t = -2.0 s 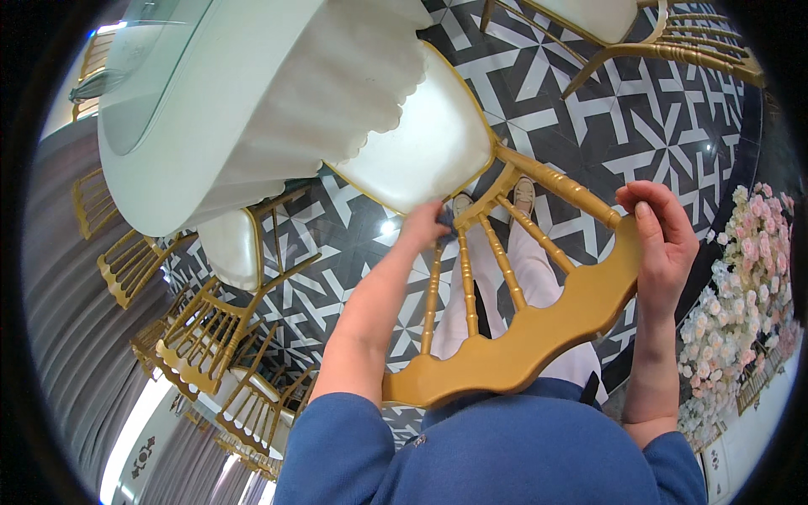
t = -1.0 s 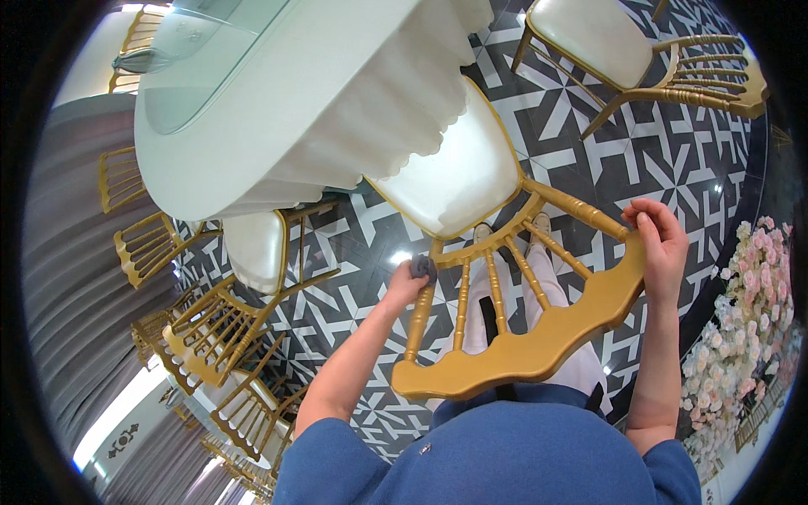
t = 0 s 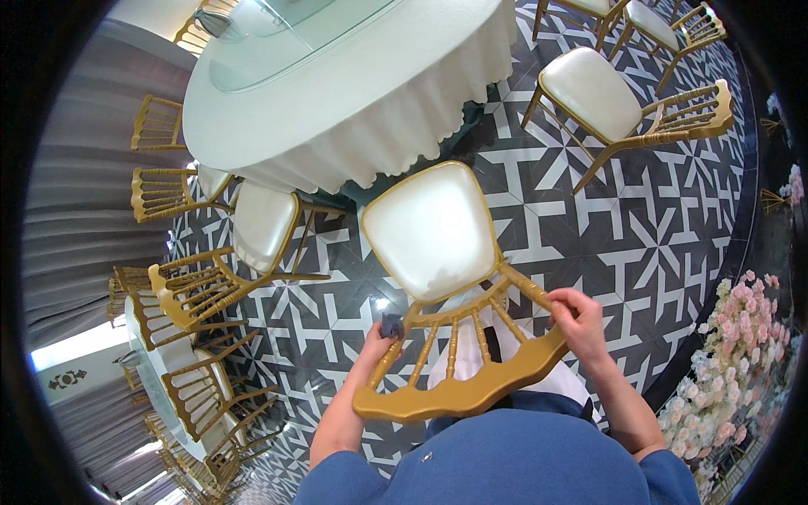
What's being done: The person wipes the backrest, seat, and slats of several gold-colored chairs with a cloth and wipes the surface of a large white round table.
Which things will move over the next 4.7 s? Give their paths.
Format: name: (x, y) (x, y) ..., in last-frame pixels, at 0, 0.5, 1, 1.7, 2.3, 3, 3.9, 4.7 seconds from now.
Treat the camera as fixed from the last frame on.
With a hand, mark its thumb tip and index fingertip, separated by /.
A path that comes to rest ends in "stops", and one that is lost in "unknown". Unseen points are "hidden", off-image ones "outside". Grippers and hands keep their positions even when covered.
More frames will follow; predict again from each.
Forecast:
dark blue cloth: (391, 327) (363, 313) (442, 324) (583, 288) (551, 313) (511, 288) (457, 220) (391, 238)
gold chair with white seat: (454, 290) (451, 298) (433, 294) stops
left hand: (398, 336)/(391, 324) (358, 309)/(361, 305) (437, 357)/(428, 311) (546, 329)/(538, 317) (559, 309)/(540, 292) (468, 346)/(425, 338) (412, 405)/(395, 405) (330, 383)/(298, 380)
right hand: (556, 304)/(549, 300) (548, 318)/(540, 315) (458, 347)/(452, 317) (612, 246)/(595, 254) (585, 298)/(555, 260) (498, 256)/(497, 272) (453, 207)/(456, 217) (418, 216)/(410, 211)

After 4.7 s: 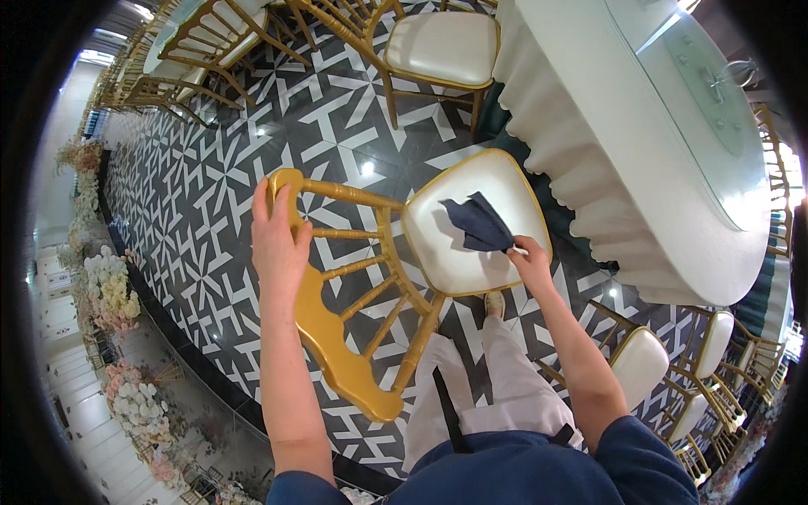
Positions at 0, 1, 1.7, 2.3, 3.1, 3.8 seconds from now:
dark blue cloth: (480, 223) (412, 227) (511, 195) (446, 264) (533, 235) (479, 287)
left hand: (298, 228)/(283, 186) (287, 230)/(283, 194) (287, 230)/(284, 199) (279, 229)/(281, 204) (271, 226)/(269, 206) (282, 220)/(279, 204)
right hand: (511, 253)/(513, 240) (422, 244)/(409, 230) (503, 200)/(517, 182) (425, 277)/(416, 265) (533, 234)/(543, 222) (486, 278)/(502, 292)

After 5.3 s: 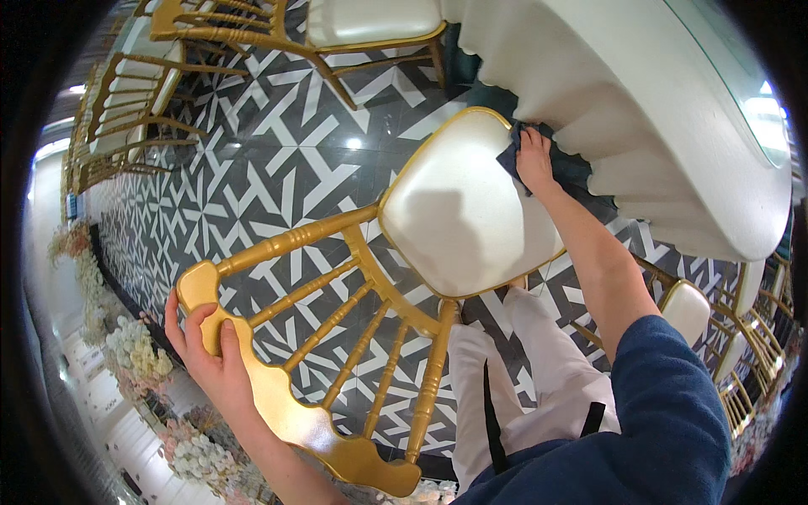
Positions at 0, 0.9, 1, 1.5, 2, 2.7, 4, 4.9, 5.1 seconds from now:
dark blue cloth: (518, 151) (561, 233) (551, 259) (551, 387) (581, 447) (671, 472) (675, 474) (653, 462) (648, 461)
gold chair with white seat: (684, 322) (684, 322) (684, 322) (684, 322) (684, 322) (684, 322) (684, 322) (690, 437) (692, 431)
left hand: (218, 328)/(209, 309) (218, 311)/(208, 299) (221, 305)/(210, 295) (231, 282)/(214, 264) (542, 452)/(558, 420) (653, 479)/(666, 477) (677, 468)/(676, 475) (651, 463)/(655, 463) (648, 459)/(649, 462)
right hand: (518, 150)/(517, 132) (557, 242)/(563, 224) (558, 261)/(562, 247) (565, 379)/(547, 364) (577, 457)/(579, 439) (666, 486)/(671, 481) (661, 481)/(665, 475) (688, 466)/(690, 460) (687, 464)/(691, 463)

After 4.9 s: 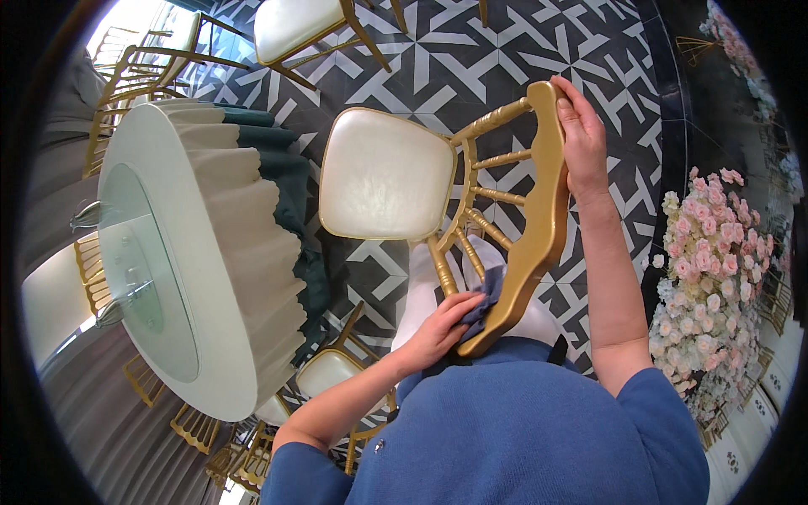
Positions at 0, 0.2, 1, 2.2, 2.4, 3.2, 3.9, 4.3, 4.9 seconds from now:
dark blue cloth: (485, 298) (476, 313) (460, 268) (471, 257) (484, 248) (475, 215) (500, 194) (509, 203) (465, 192)
left hand: (466, 326)/(484, 298) (459, 331)/(478, 311) (449, 271)/(457, 264) (459, 262)/(476, 245) (474, 272)/(486, 239) (465, 222)/(475, 206) (489, 210)/(504, 190) (493, 211)/(508, 194) (459, 199)/(461, 180)
right hand: (559, 100)/(554, 81) (553, 112)/(558, 80) (563, 116)/(566, 85) (558, 120)/(565, 90) stops

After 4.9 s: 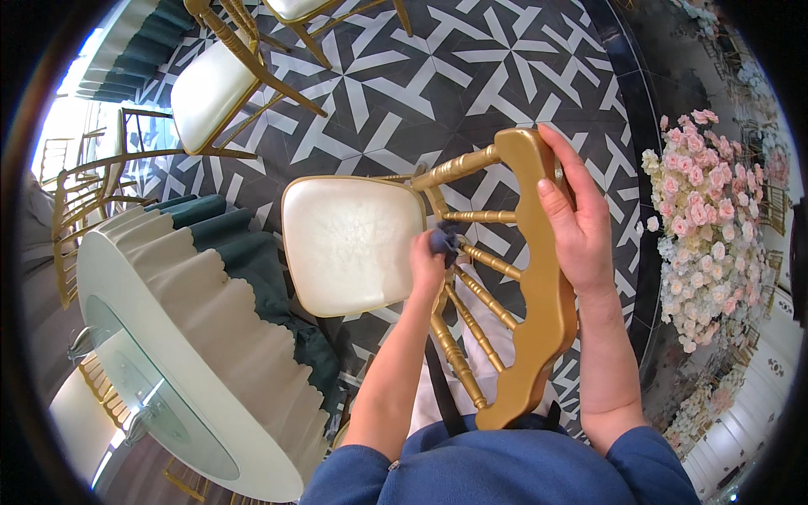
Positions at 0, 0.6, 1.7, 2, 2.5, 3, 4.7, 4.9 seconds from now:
dark blue cloth: (444, 242) (491, 221) (413, 184) (481, 162) (425, 182) (423, 201) (449, 264) (447, 265)
gold chair with white seat: (427, 246) (435, 239) (422, 226) (419, 224) (420, 226) (421, 228) (424, 253) (421, 256)
left hand: (441, 252)/(437, 231) (486, 233)/(490, 206) (425, 202)/(409, 173) (487, 180)/(478, 147) (441, 191)/(414, 178) (434, 211)/(428, 206) (458, 272)/(442, 267) (451, 271)/(438, 266)

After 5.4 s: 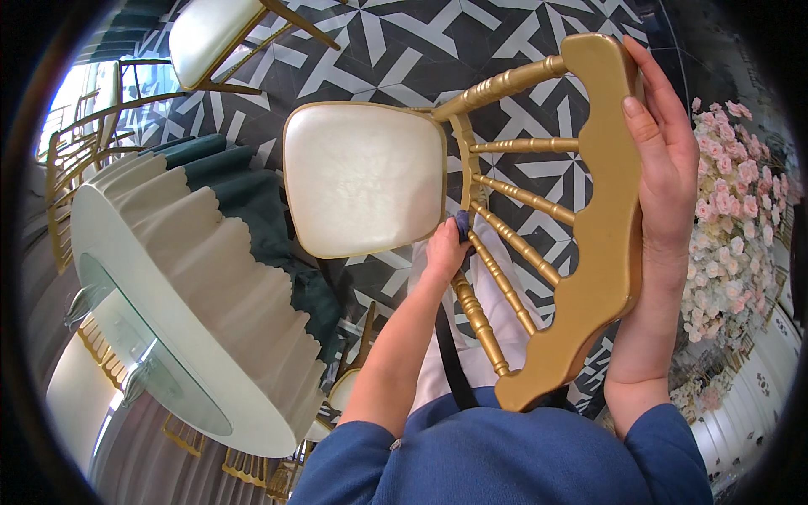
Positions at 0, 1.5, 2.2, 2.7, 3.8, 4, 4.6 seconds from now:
dark blue cloth: (463, 227) (424, 129) (455, 214) (313, 250) (347, 255) (313, 251) (287, 130)
gold chair with white seat: (449, 179) (434, 152) (419, 160) (417, 181) (415, 179) (415, 172) (416, 160)
left hand: (469, 243)/(456, 223) (414, 148)/(419, 132) (448, 232)/(446, 231) (327, 263)/(325, 260) (355, 252)/(347, 254) (324, 250)/(315, 251) (290, 142)/(284, 135)
right hand: (638, 97)/(629, 49) (644, 110)/(637, 59) (656, 104)/(650, 59) (657, 104)/(648, 60) (665, 123)/(655, 84) (665, 125)/(659, 84) (669, 125)/(672, 82)

